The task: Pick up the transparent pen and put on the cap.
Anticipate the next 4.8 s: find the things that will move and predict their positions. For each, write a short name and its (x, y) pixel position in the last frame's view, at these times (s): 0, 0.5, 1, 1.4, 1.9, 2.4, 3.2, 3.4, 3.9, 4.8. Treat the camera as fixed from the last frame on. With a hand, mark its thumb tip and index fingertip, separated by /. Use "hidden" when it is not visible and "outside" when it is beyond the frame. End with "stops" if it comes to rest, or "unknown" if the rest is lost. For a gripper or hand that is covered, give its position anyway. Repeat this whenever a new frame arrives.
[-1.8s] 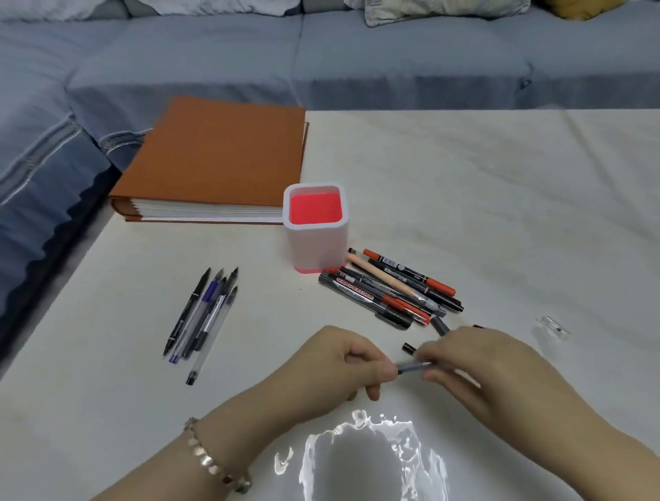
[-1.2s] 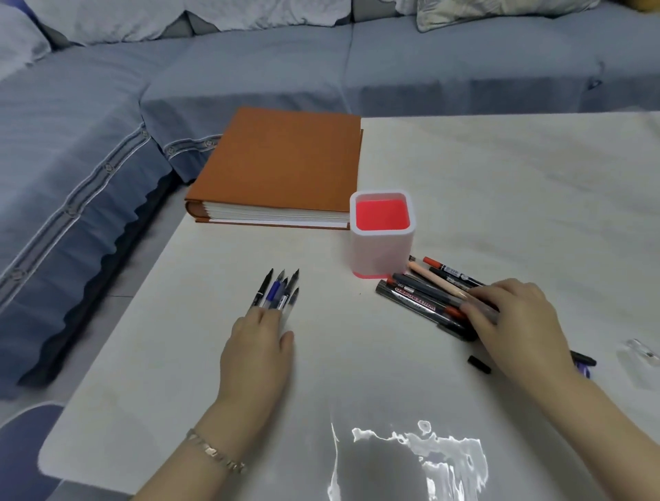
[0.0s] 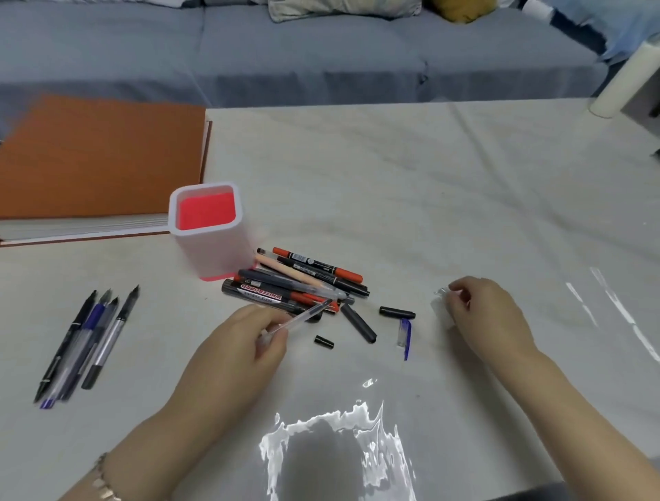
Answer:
transparent pen with black end: (292, 323) (289, 329) (280, 340) (282, 341) (286, 345) (308, 358) (304, 280) (315, 243) stops
clear pen cap: (445, 292) (408, 296) (357, 316) (353, 314) (346, 325) (327, 357) hidden hidden hidden hidden
silver and dark gray pen: (111, 337) (111, 337) (111, 337) (111, 337) (111, 337) (111, 337) (143, 322) (202, 322) (265, 344) (261, 359)
dark gray pen cap: (359, 323) (359, 323) (359, 323) (359, 323) (359, 323) (359, 323) (359, 323) (359, 323) (358, 322) (333, 330)
left hand: (287, 325)/(301, 324) (296, 331)/(303, 336) (294, 346)/(301, 345) (295, 352)/(303, 351) (292, 352)/(300, 330) (273, 365)/(293, 367) (134, 344)/(137, 349) (197, 327)/(209, 328) (276, 345)/(289, 358) (275, 360)/(287, 365)
right hand: (450, 291)/(448, 289) (406, 295)/(399, 293) (362, 305)/(351, 308) (362, 307)/(342, 306) (351, 324)/(332, 312) (328, 367)/(306, 357) (346, 286)/(343, 278) (383, 314)/(374, 308) (351, 325)/(355, 310) (353, 322)/(322, 327)

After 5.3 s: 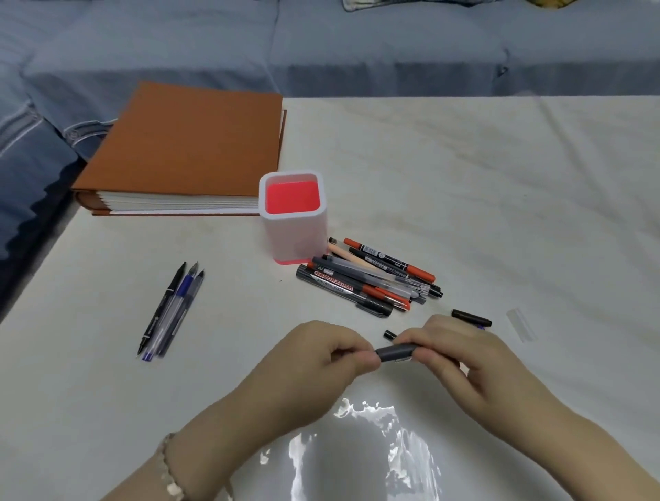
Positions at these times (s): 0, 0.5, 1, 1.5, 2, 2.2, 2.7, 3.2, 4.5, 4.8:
silver and dark gray pen: (361, 356) (364, 272) (368, 278) stops
dark gray pen cap: (399, 352) (410, 280) (402, 293) stops
black gel pen with gray grip: (181, 313) (184, 288) (236, 303) (367, 336) (375, 338) (379, 340) (382, 341) (375, 335) (336, 360) (318, 362)
frosted pen cap: (521, 324) (521, 324) (521, 324) (521, 324) (521, 324) (521, 324) (522, 318) (458, 334) (368, 352) (341, 359)
large black marker cap: (471, 318) (471, 318) (471, 318) (474, 318) (502, 321) (543, 342) (492, 342) stops
left hand: (379, 348)/(374, 379) (192, 332)/(194, 319) (229, 314)/(234, 314) (357, 334)/(369, 338) (362, 341)/(376, 340) (364, 342)/(375, 341) (368, 343)/(381, 344) (370, 336)/(381, 338) (358, 359)/(357, 341) (331, 355)/(327, 376)
right hand: (411, 346)/(387, 347) (403, 284)/(398, 278) (449, 308)/(440, 300) (472, 319)/(469, 311) (484, 315)/(476, 309) (526, 339)/(509, 324) (523, 312)/(508, 299) (445, 329)/(440, 319) (383, 354)/(371, 329) (341, 360)/(330, 353)

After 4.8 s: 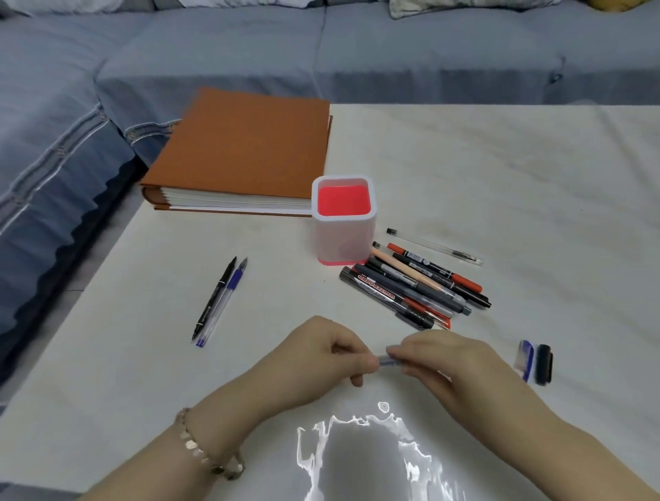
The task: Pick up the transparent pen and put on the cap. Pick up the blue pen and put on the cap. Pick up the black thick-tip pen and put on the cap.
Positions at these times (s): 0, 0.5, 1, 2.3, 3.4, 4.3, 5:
black gel pen with gray grip: (377, 362) (415, 281) (411, 284) stops
frosted pen cap: (392, 362) (448, 296) (450, 304) stops
blue pen: (223, 302) (232, 280) (225, 288) (389, 332) (396, 341) (423, 286) (423, 278)
clear cap with blue clip: (525, 358) hidden hidden (512, 329) (450, 327) (470, 298) (468, 305)
black dual-tip marker: (214, 299) (214, 299) (214, 299) (214, 299) (214, 299) (225, 298) (391, 318)
left hand: (379, 357)/(375, 377) (231, 300)/(232, 294) (232, 302)/(225, 295) (386, 333)/(390, 339) (401, 341)/(406, 350) (218, 303)/(216, 304) (377, 322)/(394, 319)
right hand: (391, 363)/(378, 355) (448, 288)/(440, 280) (447, 318)/(442, 298) (501, 333)/(495, 306) (437, 325)/(439, 315) (474, 304)/(467, 294) (531, 349)/(548, 333)

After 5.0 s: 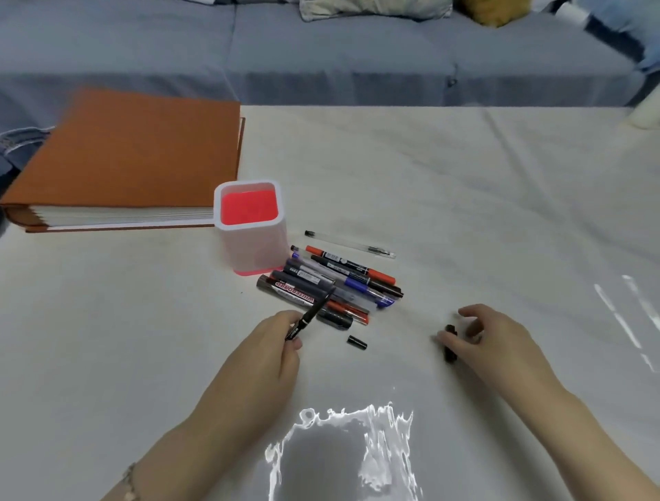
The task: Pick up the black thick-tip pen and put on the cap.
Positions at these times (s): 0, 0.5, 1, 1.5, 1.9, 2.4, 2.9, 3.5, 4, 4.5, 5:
black dual-tip marker: (300, 324) (308, 331) (315, 337) (331, 333) (320, 335) (296, 361) (275, 380) (256, 363) (283, 364) (242, 361) (250, 365)
large black marker cap: (451, 344) (407, 301) (393, 314) (385, 321) (374, 332) (356, 350) (333, 372) (319, 359) (319, 365) (337, 350) (338, 351)
left hand: (291, 329)/(309, 323) (309, 331)/(323, 331) (317, 344)/(335, 332) (337, 320)/(353, 326) (312, 335)/(322, 334) (306, 355)/(321, 353) (289, 376)/(283, 398) (268, 356)/(284, 352) (290, 366)/(279, 374) (294, 361)/(286, 291) (250, 372)/(286, 305)
right hand: (438, 331)/(452, 313) (402, 300)/(392, 295) (398, 318)/(378, 303) (378, 321)/(362, 304) (368, 332)/(349, 319) (351, 346)/(327, 331) (330, 370)/(309, 360) (316, 364)/(295, 346) (287, 360)/(274, 366) (327, 353)/(318, 355) (327, 356)/(321, 357)

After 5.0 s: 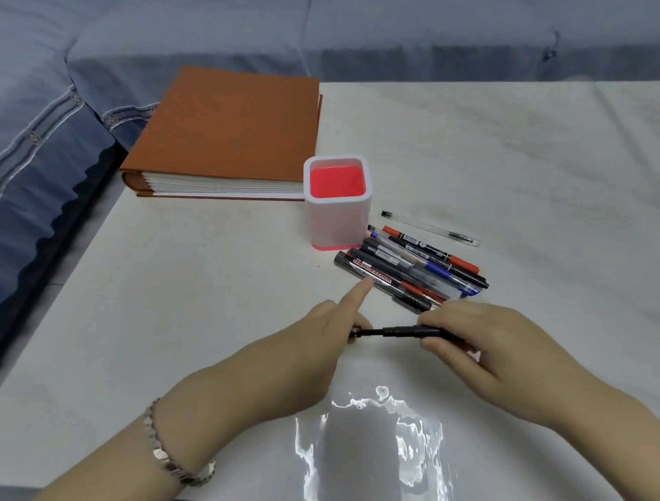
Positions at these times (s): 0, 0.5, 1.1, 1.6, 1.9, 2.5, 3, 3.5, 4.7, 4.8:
black dual-tip marker: (352, 334) (365, 336) (388, 321) (390, 345) (389, 318) (378, 329) (373, 348) (327, 326) (376, 353) (356, 338)
large black marker cap: (437, 333) (427, 335) (419, 330) (442, 351) (448, 339) (437, 336) (434, 355) (483, 323) hidden hidden
left hand: (335, 342)/(387, 280) (378, 325)/(373, 324) (346, 322)/(362, 322) (401, 338)/(395, 339) (388, 316)/(387, 322) (370, 327)/(368, 331) (370, 379)/(381, 371) (343, 322)/(333, 353) (388, 334)/(395, 317) (358, 317)/(361, 305)
right hand: (421, 336)/(410, 337) (414, 336)/(403, 337) (414, 333)/(413, 356) (424, 355)/(421, 365) (430, 334)/(438, 365) (405, 333)/(404, 353) (393, 343)/(395, 374) (466, 323)/(459, 331) (414, 306)/(412, 301) (434, 318)/(435, 311)

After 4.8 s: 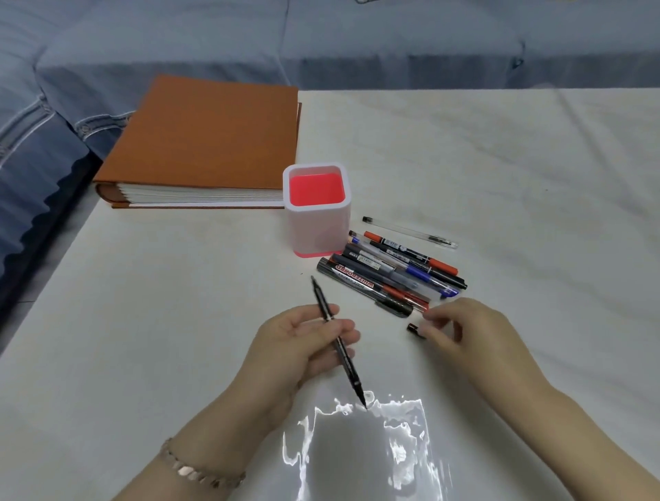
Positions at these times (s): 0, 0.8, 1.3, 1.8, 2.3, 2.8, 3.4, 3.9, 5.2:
black dual-tip marker: (339, 344) (331, 322) (399, 277) (326, 302) (350, 276) (370, 350) (348, 323) (360, 339) (350, 316)
small black marker cap: (416, 331) (395, 344) (440, 320) (317, 362) (318, 387) (320, 417) hidden hidden hidden
black dual-tip marker: (419, 263) (419, 263) (419, 263) (418, 265) (438, 305) (397, 360) (343, 317) (352, 319) (343, 310)
large black marker cap: (451, 279) (451, 279) (451, 279) (449, 278) (485, 305) (442, 334) (462, 285) (448, 295) (516, 310)
left hand: (340, 324)/(343, 311) (321, 307)/(312, 294) (399, 269)/(399, 247) (332, 282)/(345, 252) (371, 263)/(370, 287) (396, 372)/(379, 359) (353, 315)/(350, 344) (372, 333)/(387, 342) (352, 310)/(366, 336)
right hand: (416, 321)/(416, 314) (376, 350)/(380, 348) (430, 317)/(428, 336) (447, 274)/(435, 261) (466, 298)/(449, 308) (433, 349)/(417, 335) (452, 284)/(448, 282) (448, 293)/(435, 293) (499, 299)/(498, 306)

